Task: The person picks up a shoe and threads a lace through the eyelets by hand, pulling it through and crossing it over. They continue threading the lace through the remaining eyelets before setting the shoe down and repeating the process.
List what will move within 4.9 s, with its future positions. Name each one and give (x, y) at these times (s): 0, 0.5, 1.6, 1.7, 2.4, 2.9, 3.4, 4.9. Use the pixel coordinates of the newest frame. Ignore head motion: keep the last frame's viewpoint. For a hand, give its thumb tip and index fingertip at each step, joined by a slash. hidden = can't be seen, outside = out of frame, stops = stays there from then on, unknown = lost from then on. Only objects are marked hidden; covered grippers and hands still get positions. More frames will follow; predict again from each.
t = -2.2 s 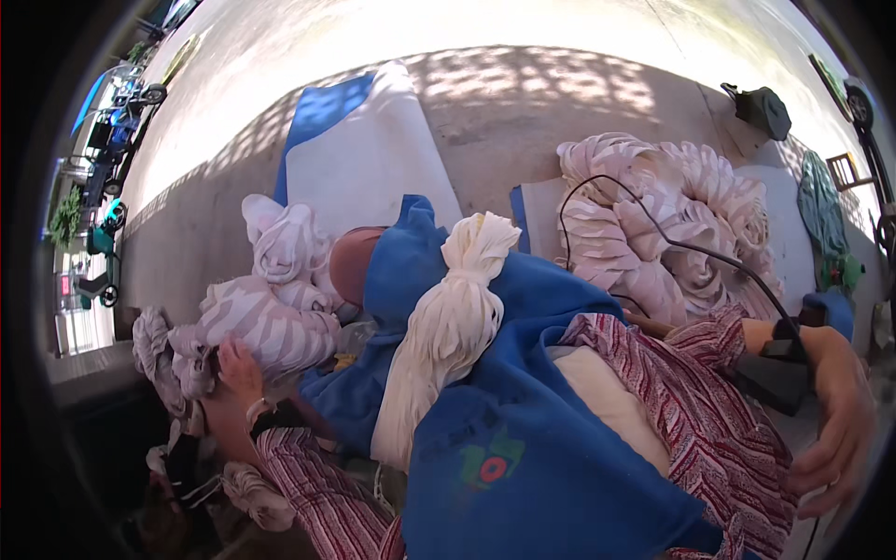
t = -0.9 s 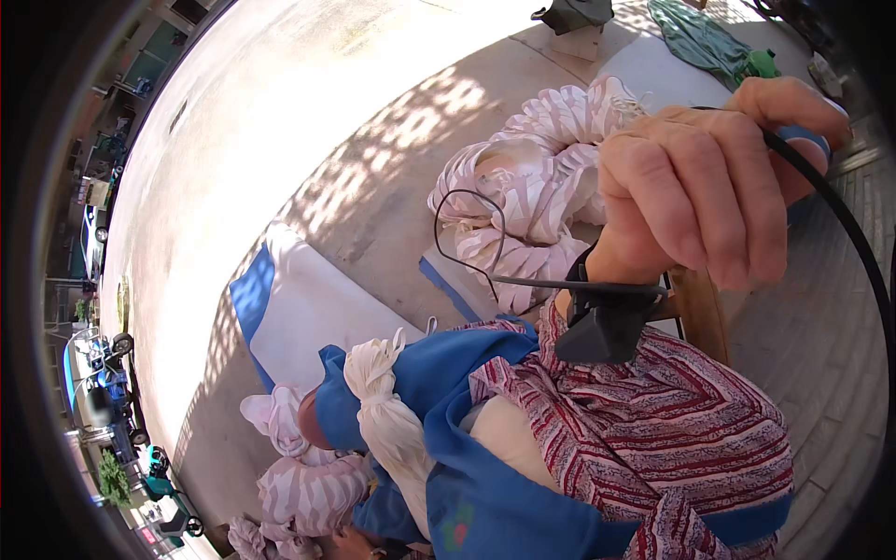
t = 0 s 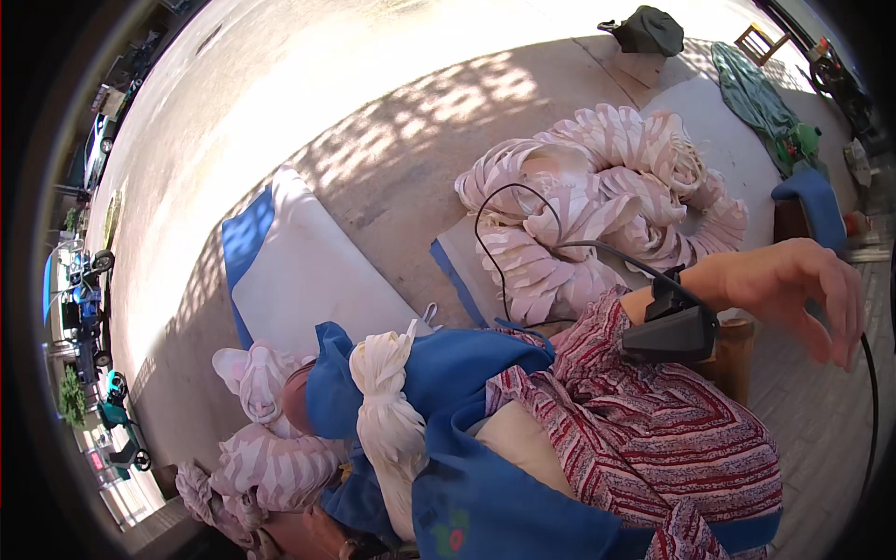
left hand: (361, 410)/(347, 400) (510, 531)/(509, 530) (339, 500)/(338, 494) (320, 485)/(319, 477) (474, 492)/(473, 482) (536, 547)/(537, 539) (318, 507)/(298, 510) (302, 468)/(292, 480)
right hand: (839, 361)/(843, 364) (311, 291)/(291, 345) (264, 87)/(248, 247) (580, 214)/(472, 427) (301, 556)/(294, 546) (326, 486)/(322, 477) (271, 405)/(280, 400) (281, 413)/(268, 413)

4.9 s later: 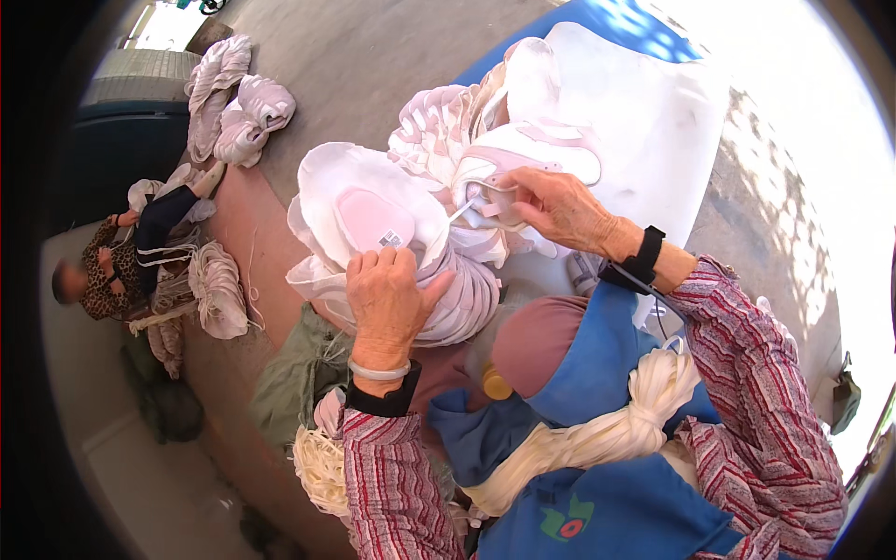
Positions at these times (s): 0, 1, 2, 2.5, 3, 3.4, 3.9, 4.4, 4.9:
bundle of pink and white shoe uppers: (406, 245) (360, 356) (404, 452) (372, 487) (425, 493) (448, 429) (548, 468) (496, 370) (483, 417)
left hand: (446, 277)/(412, 272) (269, 441)/(282, 476) outside outside outside outside/(331, 558) unknown
right hand: (524, 209)/(507, 182) (466, 231)/(450, 191) (521, 287)/(492, 209) (534, 327)/(487, 256) (703, 283)/(623, 227) (598, 433)/(574, 400) (577, 415)/(559, 380) (550, 273)/(538, 227) (579, 358)/(561, 304)

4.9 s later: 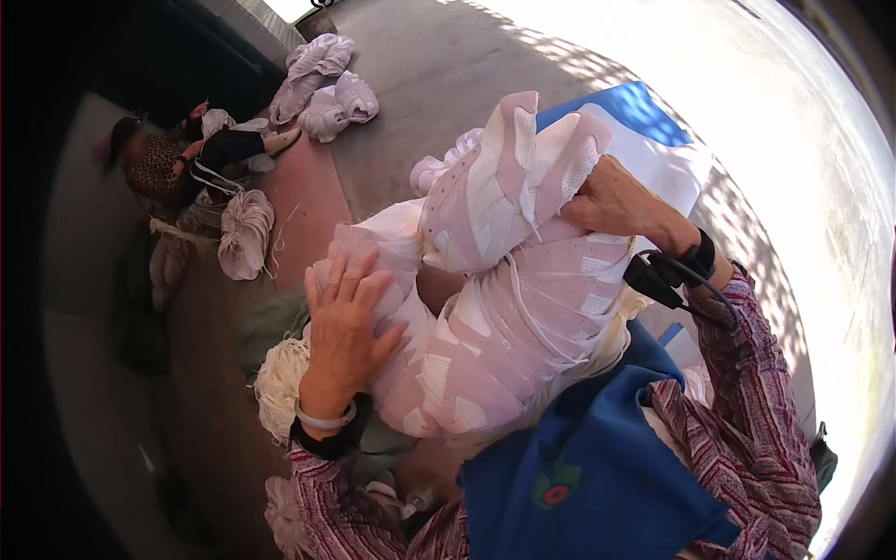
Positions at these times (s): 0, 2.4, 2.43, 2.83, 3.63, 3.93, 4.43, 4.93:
bundle of pink and white shoe uppers: (469, 301) (469, 319) (472, 314) (472, 323) (446, 329) (445, 330) (452, 319) (461, 321)
white shoelace: (521, 301) (491, 336) (494, 332) (462, 290) (431, 290) (419, 284) (428, 278) (446, 276)
left hand: (394, 328)/(385, 273) (457, 294)/(445, 271) (447, 292)/(437, 271) (422, 277)/(420, 270) (416, 299)/(399, 297) (419, 289)/(403, 263) (433, 281)/(430, 272) (433, 279)/(422, 279)
right hand: (553, 207)/(546, 189) (446, 282)/(445, 257) (452, 285)/(454, 258) (468, 294)/(459, 251) (451, 271)/(436, 264) (445, 255)/(465, 237) (389, 203)/(402, 180) (452, 279)/(461, 258)

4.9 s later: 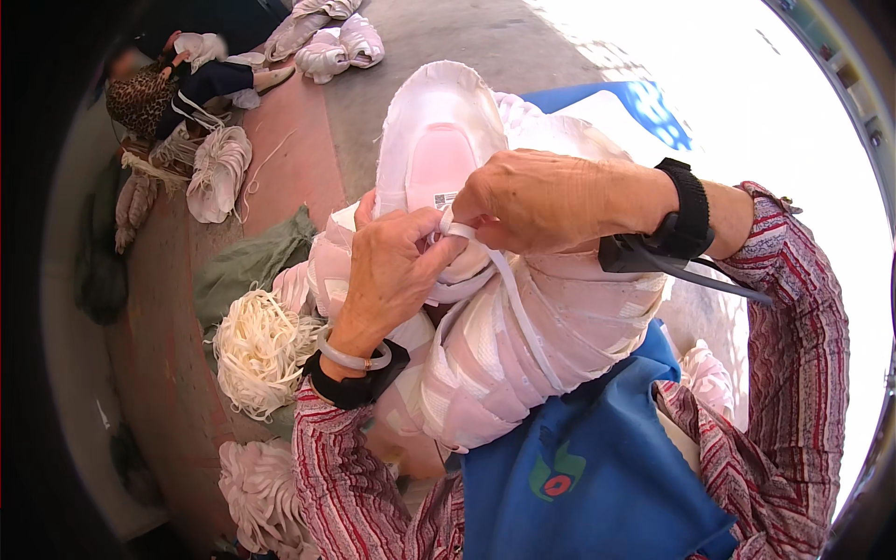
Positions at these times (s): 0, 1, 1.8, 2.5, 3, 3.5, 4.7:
bundle of pink and white shoe uppers: (483, 294) (511, 277) (489, 292) (490, 293) (486, 301) (486, 299) (520, 278)
white shoelace: (476, 241) (587, 343) (560, 281) (576, 265) (546, 267) (614, 271) (599, 188)
left hand: (458, 242)/(443, 241) (539, 338)/(547, 320) (533, 284)/(531, 247) (522, 266)/(521, 258) (510, 249)/(517, 240) (535, 291)/(533, 280) (466, 205)/(466, 225)
right hand: (485, 246)/(495, 223) (675, 399)/(688, 381) (624, 296)/(635, 292) (715, 126)/(692, 126) (585, 287)/(585, 271) (654, 297)/(650, 287) (697, 226)/(684, 206)

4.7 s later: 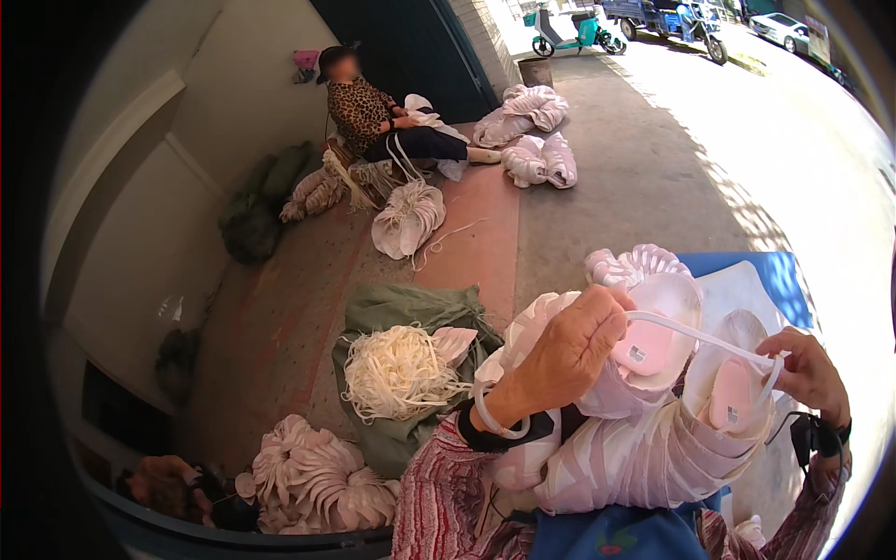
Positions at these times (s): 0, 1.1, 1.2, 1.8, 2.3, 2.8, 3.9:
white shoelace: (700, 336) (693, 335) (698, 342) (781, 402) (804, 321) (690, 280) (694, 365)
left hand: (628, 322)/(623, 334) (545, 276)/(564, 257) (561, 280)/(582, 262) (715, 381)/(718, 391) (699, 327)/(706, 337) (685, 346)/(682, 362) (689, 340)/(708, 318)
right hand: (764, 378)/(761, 363) (816, 372)/(810, 366) (822, 361)/(812, 358) (887, 320)/(876, 323) (874, 199)/(834, 165) (716, 175)/(688, 208) (789, 302)/(789, 304)

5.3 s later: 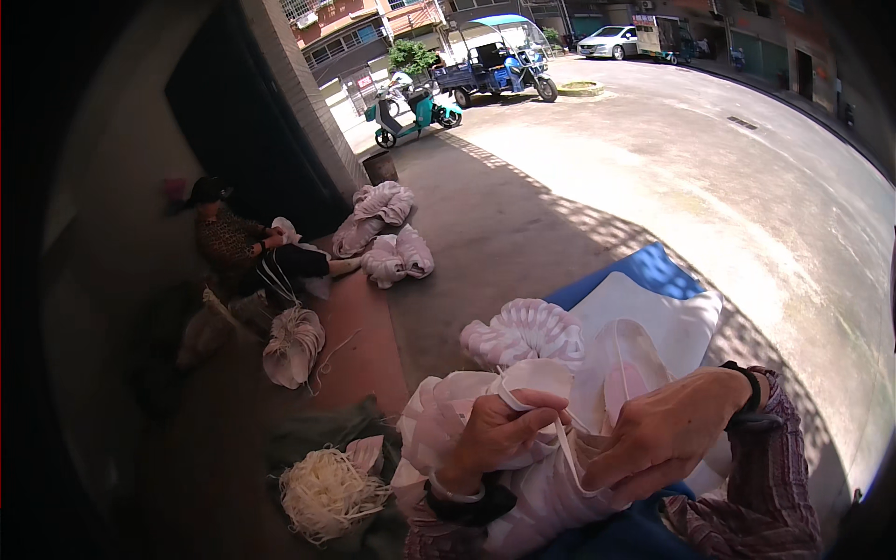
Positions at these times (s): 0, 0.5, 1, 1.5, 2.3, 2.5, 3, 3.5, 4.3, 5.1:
white shoelace: (560, 427) (553, 415) (540, 415) (542, 398) (544, 378) (540, 377) (542, 394) (530, 407) (543, 401) (534, 404)
left hand: (549, 412)/(560, 406) (538, 397)/(536, 383) (530, 393)/(528, 385) (533, 388)/(526, 374) (507, 376)/(521, 359) (480, 375)/(497, 354) (503, 375)/(519, 359) (489, 374)/(514, 364) (472, 364)/(494, 356) (540, 396)/(547, 412)
right hand: (616, 506)/(616, 488) (558, 377)/(546, 378) (550, 407)/(529, 411) (545, 407)/(545, 418) (587, 306)/(562, 307) (647, 241)/(620, 239) (628, 338)/(622, 329) (564, 415)/(546, 405) (627, 412)/(631, 407) (522, 357)/(522, 346)

